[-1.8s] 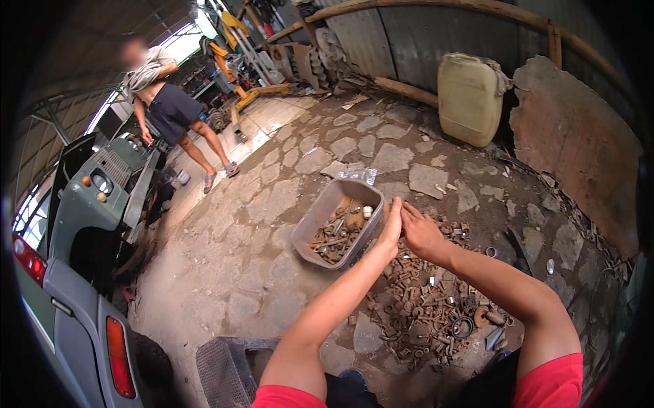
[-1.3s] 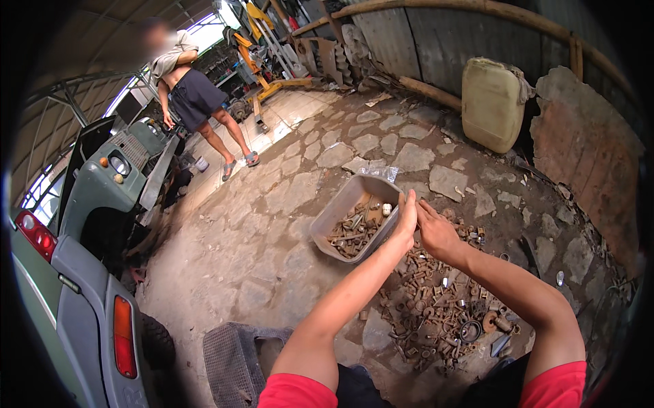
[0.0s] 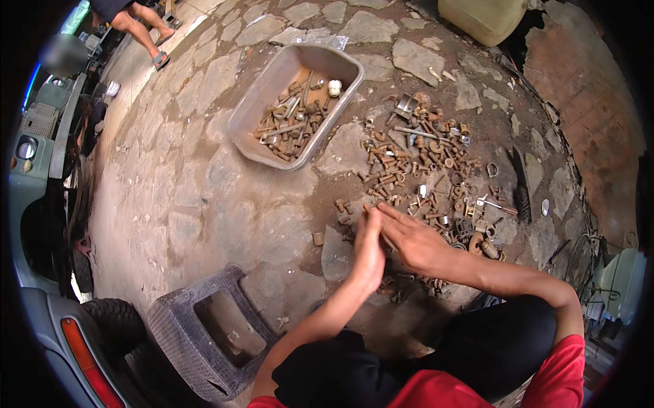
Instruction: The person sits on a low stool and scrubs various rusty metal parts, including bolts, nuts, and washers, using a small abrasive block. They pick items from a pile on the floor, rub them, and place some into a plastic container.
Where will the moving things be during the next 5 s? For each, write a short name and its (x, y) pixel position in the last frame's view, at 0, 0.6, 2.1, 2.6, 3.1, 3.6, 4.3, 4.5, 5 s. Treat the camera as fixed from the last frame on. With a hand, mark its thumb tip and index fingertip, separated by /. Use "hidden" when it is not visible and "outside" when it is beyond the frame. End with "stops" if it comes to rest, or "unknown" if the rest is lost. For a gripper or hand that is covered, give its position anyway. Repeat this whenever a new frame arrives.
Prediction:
reddish-brown abrasive pad: hidden (374, 241) (372, 203) (372, 216) (375, 217) (378, 225) (366, 224) (372, 225) (371, 227)
left hand: (371, 210)/(373, 204) (351, 210)/(357, 204) (346, 195)/(352, 181) (351, 202)/(361, 187) (348, 208)/(363, 191) (359, 216)/(380, 198) (342, 214)/(368, 198) (344, 215)/(369, 201) (336, 214)/(362, 200)
right hand: (396, 245)/(377, 211) (385, 246)/(365, 217) (388, 243)/(365, 203) (388, 238)/(362, 198) (383, 235)/(361, 205) (383, 242)/(365, 209) (375, 245)/(361, 219) stops

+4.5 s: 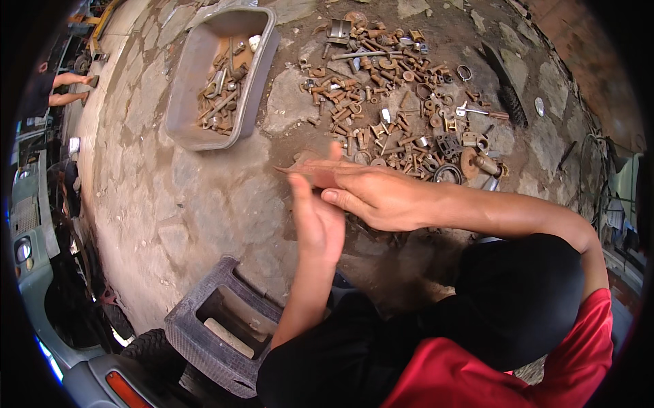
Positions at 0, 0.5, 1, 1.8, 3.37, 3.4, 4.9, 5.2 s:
reddish-brown abrasive pad: (318, 176) (316, 180) (312, 183) (401, 77) (424, 125) (423, 124) (442, 129) (431, 135)
shiny silver nut: (385, 115) (385, 115) (385, 115) (385, 115) (409, 126) (410, 127) (427, 120) (421, 116)
left hand: (285, 175)/(317, 147) (277, 176)/(311, 148) (279, 174)/(308, 146) (204, 82)/(184, 86) (405, 134)/(396, 120) (408, 137)/(399, 123) (418, 134)/(412, 114) (415, 131)/(407, 114)
right hand: (329, 200)/(305, 176) (331, 200)/(304, 173) (331, 204)/(304, 178) (422, 84)/(406, 77) (432, 133)/(421, 111) (427, 136)/(416, 112) (442, 134)/(427, 113) (437, 135)/(418, 123)

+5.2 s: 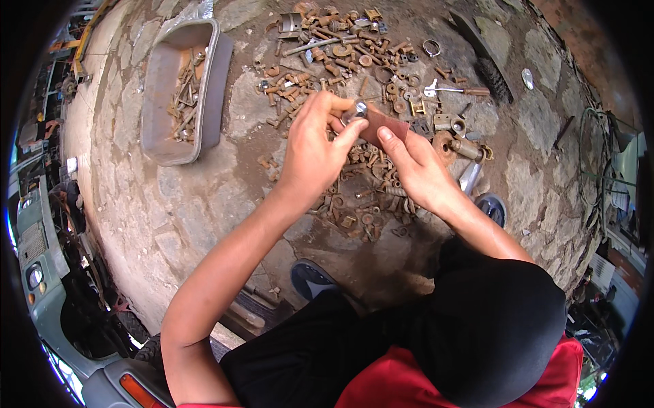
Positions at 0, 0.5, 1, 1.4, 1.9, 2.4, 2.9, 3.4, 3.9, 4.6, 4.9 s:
reddish-brown abrasive pad: (383, 126) (381, 137) (372, 128) (372, 138) (383, 196) stops
shiny silver nut: (359, 110) (366, 133) (356, 142) (356, 148) (336, 162) (364, 175) stops
large rusty nut: hidden hidden hidden hidden hidden hidden (366, 91) (356, 153) (333, 161) (400, 118) (407, 123)
rusty bolt: hidden hidden hidden hidden hidden hidden hidden hidden hidden (359, 126) (380, 135)
left hand: (361, 125)/(350, 108) (367, 143)/(356, 127) (357, 149)/(349, 137) (361, 153)/(349, 144) (335, 169)/(338, 156) (337, 160)/(338, 142) (281, 126)/(280, 116) (296, 123)/(297, 114) (305, 125)/(298, 119) (343, 136)/(346, 114) (376, 155)/(377, 128)
right hand: (383, 128)/(367, 114) (384, 131)/(363, 122) (377, 140)/(365, 120) (368, 150)/(362, 135) (365, 133)/(358, 109) (360, 75)/(345, 64) (348, 103)/(357, 97) (351, 164)/(349, 149) (340, 160)/(329, 146) (399, 138)/(396, 93) (402, 147)/(398, 94)

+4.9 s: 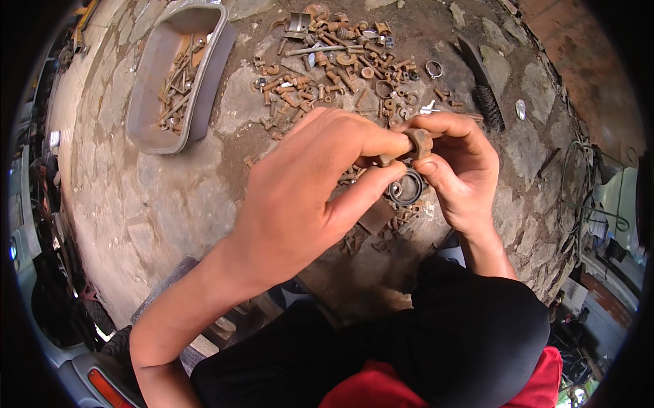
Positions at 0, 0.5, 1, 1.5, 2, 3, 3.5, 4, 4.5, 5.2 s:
reddish-brown abrasive pad: (376, 215) (376, 215) (376, 215) (376, 215) (376, 215) (376, 215) (376, 215) (376, 215) (367, 215) (361, 202)
large rusty nut: (418, 144) (400, 139) (370, 148) (345, 170) (356, 121) (354, 156) (352, 166) hidden hidden hidden
rusty bolt: (393, 153) (374, 153) hidden hidden hidden hidden hidden hidden hidden hidden
rusty hex bolt: hidden hidden hidden (263, 101) (332, 122) (338, 157) (337, 168) hidden hidden hidden
left hand: (384, 172)/(395, 146) (366, 180)/(354, 156) (271, 124)/(270, 110) (262, 110)/(255, 100) (317, 135)/(321, 116) (340, 169)/(338, 152) (341, 179)/(335, 164) (281, 134)/(277, 122) (323, 181)/(330, 169) (347, 191)/(351, 184)
right hand: (410, 167)/(413, 114) (399, 148)/(395, 117) (368, 156)/(366, 140) (349, 182)/(344, 165) (357, 130)/(354, 105) (350, 158)/(349, 155) (349, 172)/(345, 161) (359, 142)/(366, 114) (374, 225)/(372, 204) (380, 220)/(376, 212)

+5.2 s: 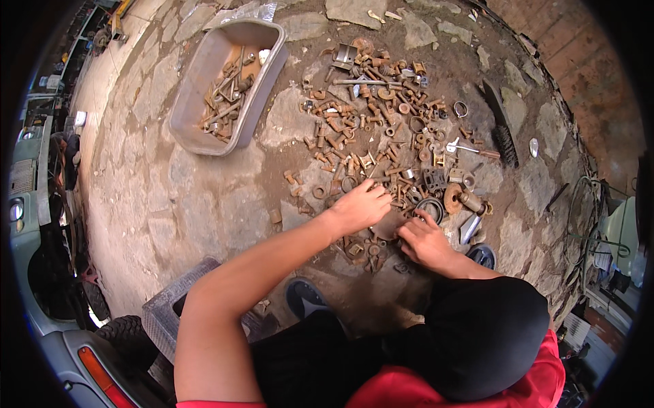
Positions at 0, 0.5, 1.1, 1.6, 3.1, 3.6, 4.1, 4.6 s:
reddish-brown abrasive pad: (388, 224) (421, 203) (405, 184) outside (330, 88) (321, 96) hidden hidden
shiny silver nut: hidden hidden (389, 190) outside hidden hidden hidden hidden
left hand: (375, 213)/(380, 208) (367, 211)/(375, 198) (389, 198)/(390, 184) outside (360, 98)/(356, 95) (342, 107)/(340, 100) (327, 108)/(330, 104) (318, 105)/(328, 94)
right hand: (403, 242)/(401, 234) (423, 178)/(432, 167) (400, 181)/(402, 161) outside (338, 97)/(323, 70) (321, 109)/(306, 84) (313, 114)/(298, 89) (307, 104)/(295, 85)

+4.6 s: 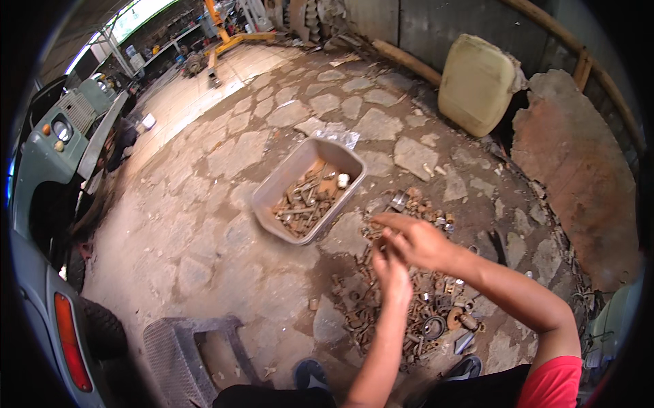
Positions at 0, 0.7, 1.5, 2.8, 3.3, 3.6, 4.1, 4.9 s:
reddish-brown abrasive pad: hidden (376, 234) (382, 239) (391, 245) (391, 246) (391, 246) (391, 241) (387, 232)
left hand: (384, 236)/(390, 229) (390, 240)/(385, 234) (394, 239)/(397, 236) (401, 251)/(392, 248) (401, 253)/(396, 251) (393, 252)/(389, 251) (387, 248)/(381, 246) (385, 249)/(377, 238)
right hand: (384, 235)/(377, 219) (383, 237)/(377, 221) (385, 244)/(378, 231) (392, 253)/(395, 249) (398, 256)/(411, 251) (396, 256)/(407, 250) (391, 249)/(398, 242) (385, 237)/(382, 232)

